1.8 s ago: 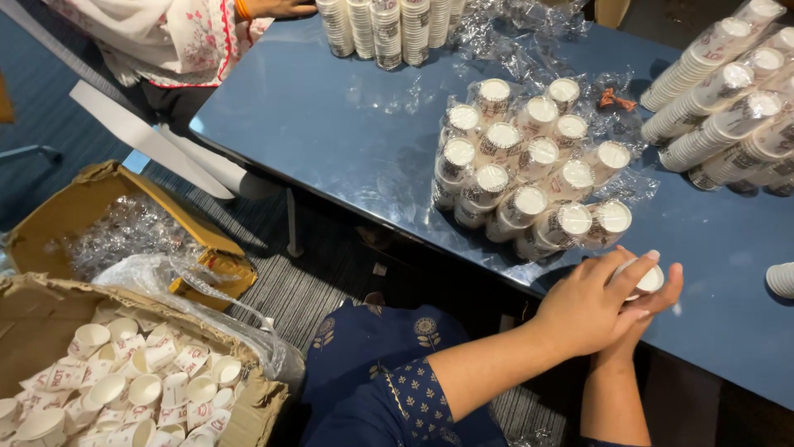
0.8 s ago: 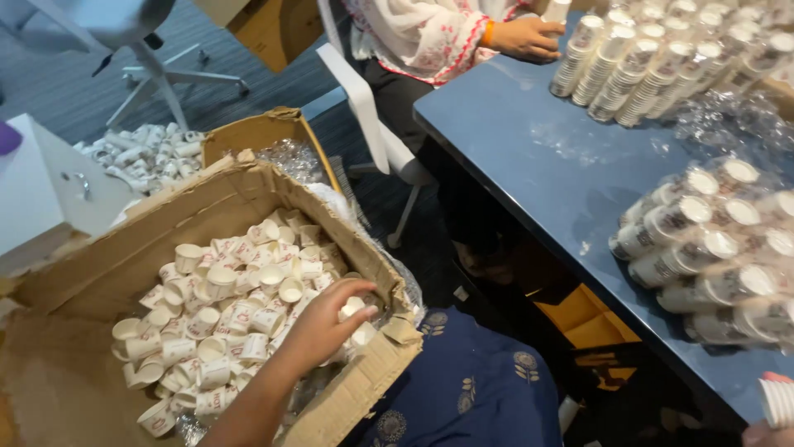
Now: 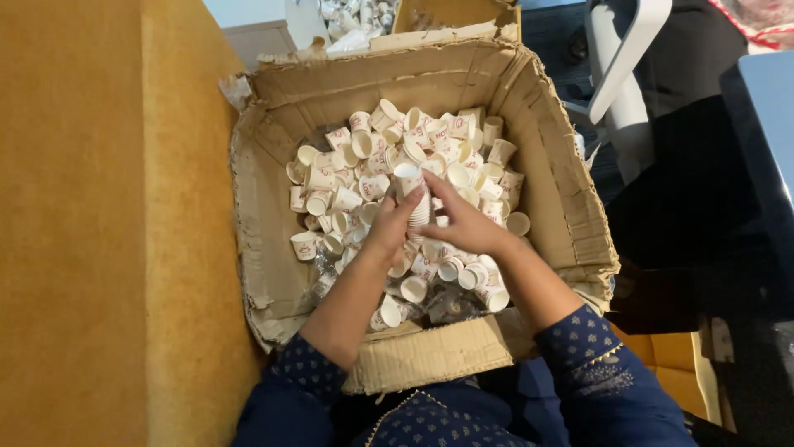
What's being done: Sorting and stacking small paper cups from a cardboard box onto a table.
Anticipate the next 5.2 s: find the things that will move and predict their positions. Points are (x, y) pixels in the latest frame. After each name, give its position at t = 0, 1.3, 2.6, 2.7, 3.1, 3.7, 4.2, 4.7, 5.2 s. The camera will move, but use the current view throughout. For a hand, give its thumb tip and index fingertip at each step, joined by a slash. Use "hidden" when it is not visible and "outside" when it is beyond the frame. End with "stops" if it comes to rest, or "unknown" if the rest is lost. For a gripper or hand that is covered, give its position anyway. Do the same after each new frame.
tall stack of white paper cups: (412, 197) (431, 199) (433, 216) (430, 208) (429, 201) (444, 205) (440, 223) (478, 205) (492, 180)
clear printed plastic sleeve: hidden hidden hidden hidden hidden hidden hidden (444, 236) (459, 260)
white paper cup with red print: (491, 175) (484, 167) (477, 199) (476, 197) (473, 192) (482, 202) hidden hidden hidden
left hand: (417, 195)/(414, 181) (450, 216)/(428, 188) (452, 229)/(432, 197) (446, 228)/(426, 195) (444, 229)/(423, 190) (447, 213)/(426, 162) (449, 214)/(417, 168) (432, 238)/(428, 240) (442, 243)/(449, 234)
right hand: (422, 228)/(427, 169) (486, 176)/(489, 173) (480, 184)/(467, 181) (482, 187)/(465, 177) (473, 193)/(465, 183) (474, 196)/(472, 180) (438, 256)/(439, 198) (468, 217)/(499, 175) (492, 186)/(529, 153)

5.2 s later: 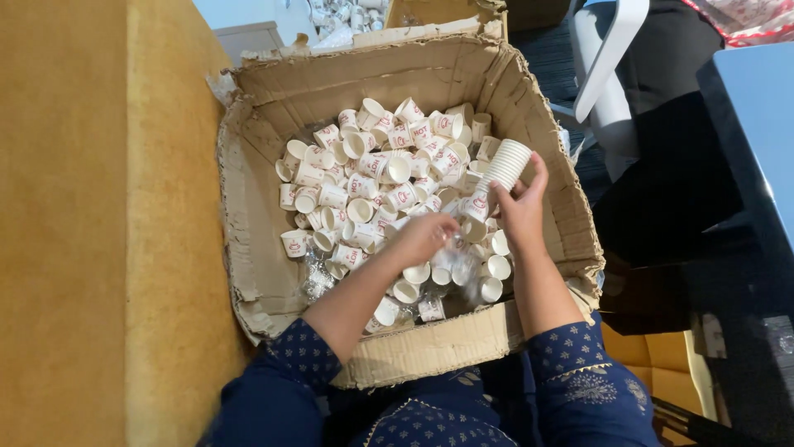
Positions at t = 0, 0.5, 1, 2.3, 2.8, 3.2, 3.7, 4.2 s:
tall stack of white paper cups: (496, 179) (520, 159) (517, 161) (518, 166) (528, 170) (525, 167) (513, 164) (502, 174)
clear printed plastic sleeve: (460, 258) (441, 158) (435, 162) (457, 195) (463, 186) stops
left hand: (444, 240)/(452, 232) (413, 177)/(411, 151) (416, 170)/(403, 145) (458, 186)/(451, 172) (456, 189)/(450, 176) (460, 194)/(455, 177) (472, 200)/(464, 164) (470, 205)/(468, 161)
right hand: (495, 185)/(535, 154) (513, 171)/(568, 140) (497, 179)/(568, 145) (514, 176)/(541, 151) (517, 180)/(563, 158) (524, 177)/(559, 159) (503, 180)/(561, 151) (474, 196)/(537, 163)

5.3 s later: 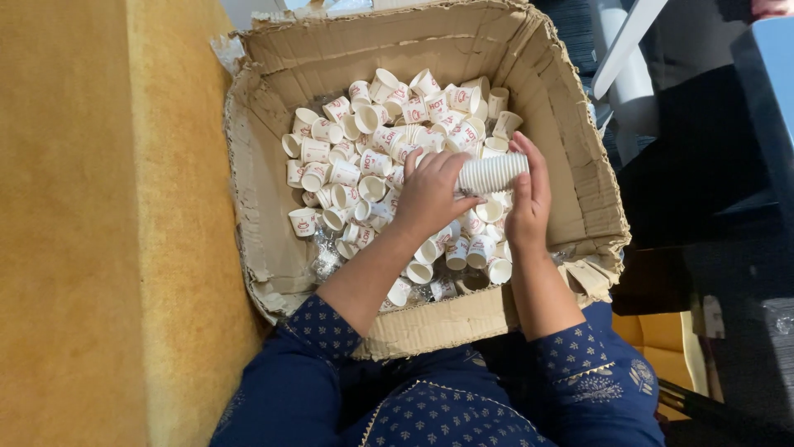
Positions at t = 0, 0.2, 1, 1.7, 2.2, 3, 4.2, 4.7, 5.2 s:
tall stack of white paper cups: (478, 175) (471, 176) (467, 179) (452, 192) (444, 202) (458, 191) (462, 177) (454, 177) (450, 179)
clear printed plastic sleeve: (457, 183) (458, 184) (465, 230) (443, 244) (436, 244) (439, 228) (446, 208) (448, 194) (446, 190)
left hand: (481, 203)/(467, 158) (477, 202)/(471, 157) (480, 187)/(468, 146) (477, 194)/(459, 148) (463, 189)/(450, 164) (467, 204)/(474, 157) (457, 197)/(480, 146) (453, 198)/(475, 151) (448, 200)/(464, 152)
right hand: (523, 172)/(519, 140) (497, 181)/(505, 149) (479, 192)/(496, 157) (471, 194)/(469, 194) (461, 206)/(465, 203) (474, 200)/(473, 189) (470, 186)/(476, 182) (473, 183)/(479, 178) (468, 204)/(466, 188)

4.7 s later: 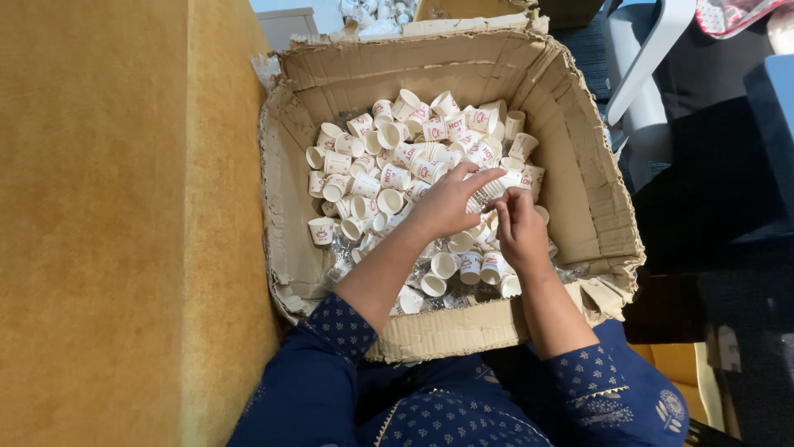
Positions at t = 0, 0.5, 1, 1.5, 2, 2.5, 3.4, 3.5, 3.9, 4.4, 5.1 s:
tall stack of white paper cups: (480, 196) (474, 197) (495, 202) (496, 213) (501, 207) (495, 206) (499, 207) (499, 211) (483, 204) (497, 218) (487, 226)
clear printed plastic sleeve: (473, 212) (469, 209) (487, 209) (487, 216) (496, 212) (494, 215) (499, 215) (498, 217) (487, 209) (498, 218) (488, 223)
left hand: (477, 217)/(503, 171) (472, 219)/(491, 171) (483, 216)/(517, 184) (481, 225)/(517, 202) (497, 225)/(509, 197) (493, 192)/(496, 173) (505, 208)/(500, 182) (504, 215)/(506, 189) (474, 191)/(485, 179) (502, 209)/(504, 187) (494, 195)/(493, 191)
right hand: (498, 203)/(505, 198) (491, 223)/(490, 207) (499, 218)/(498, 214) (505, 223)/(498, 211) (521, 201)/(520, 199) (517, 185)/(512, 185) (521, 186)/(528, 184) (525, 186)/(534, 184) (500, 201)/(513, 186) (518, 202)/(523, 203) (517, 199)/(522, 194)

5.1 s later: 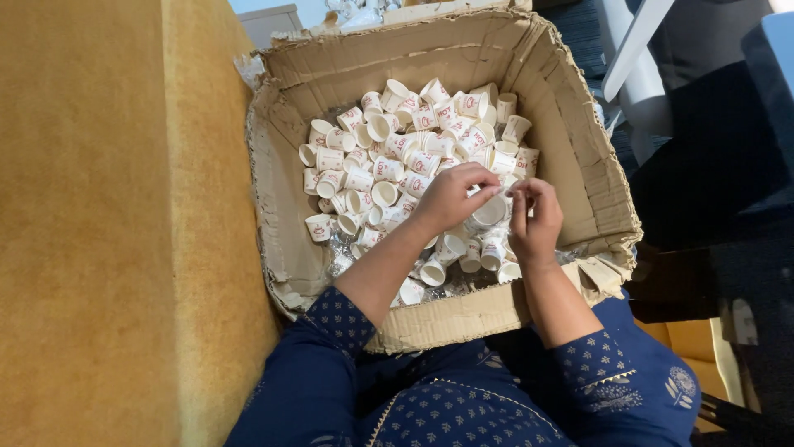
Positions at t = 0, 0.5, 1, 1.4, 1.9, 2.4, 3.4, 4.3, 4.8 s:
tall stack of white paper cups: (489, 220) (490, 238) (487, 252) (489, 239) (524, 229) (521, 227) outside outside outside
clear printed plastic sleeve: (490, 217) (492, 229) (489, 249) (488, 241) (524, 233) (523, 227) outside outside outside
left hand: (496, 189)/(495, 185) (499, 186)/(498, 167) (514, 212)/(507, 208) (505, 181)/(505, 192) (501, 205)/(511, 181) (530, 243)/(534, 207) (750, 291)/outside outside outside
right hand: (519, 192)/(524, 187) (516, 194)/(524, 191) (539, 195)/(548, 186) (515, 200)/(513, 182) (550, 190)/(560, 183) (550, 198)/(538, 182) outside outside outside

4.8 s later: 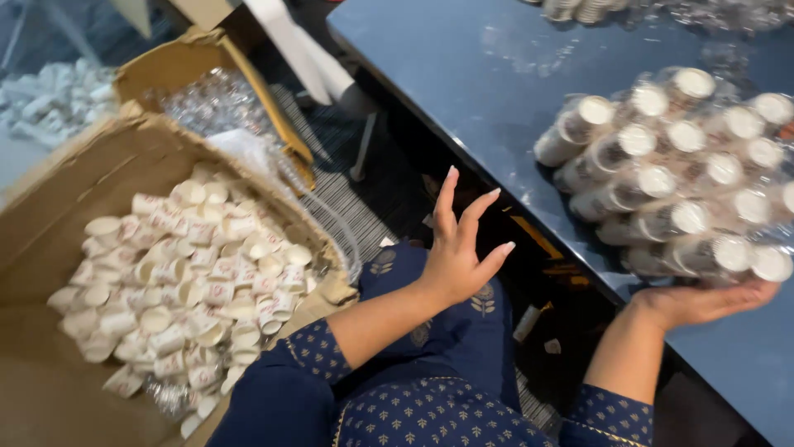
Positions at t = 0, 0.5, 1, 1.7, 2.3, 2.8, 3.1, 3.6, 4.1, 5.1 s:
white paper cup with red print: hidden hidden (141, 312) (120, 315) (133, 302) (130, 303) (127, 304) (145, 307) (150, 303) (164, 305)
white paper cup with red print: hidden hidden hidden hidden (182, 251) (134, 294) (129, 293) (151, 297) (152, 296) (166, 300)
white paper cup with red print: hidden hidden hidden hidden hidden hidden hidden (174, 276) (153, 289) (168, 295)
left hand: (505, 242)/(482, 189) (213, 328)/(167, 308) (158, 313)/(121, 297) (134, 306)/(104, 297) (158, 302)/(107, 284) (152, 304)/(122, 283) (150, 305)/(111, 286) (172, 312)/(117, 282) (175, 305)/(134, 277) (180, 310)/(156, 283)
right hand: (759, 302)/(777, 276) (441, 218)/(447, 196) (234, 250)/(250, 238) (229, 271)/(214, 254) (189, 271)/(174, 251) (187, 279)/(172, 273) (208, 277)/(197, 277) (171, 264)/(169, 259) (208, 279)/(204, 270) (272, 277)/(263, 274)

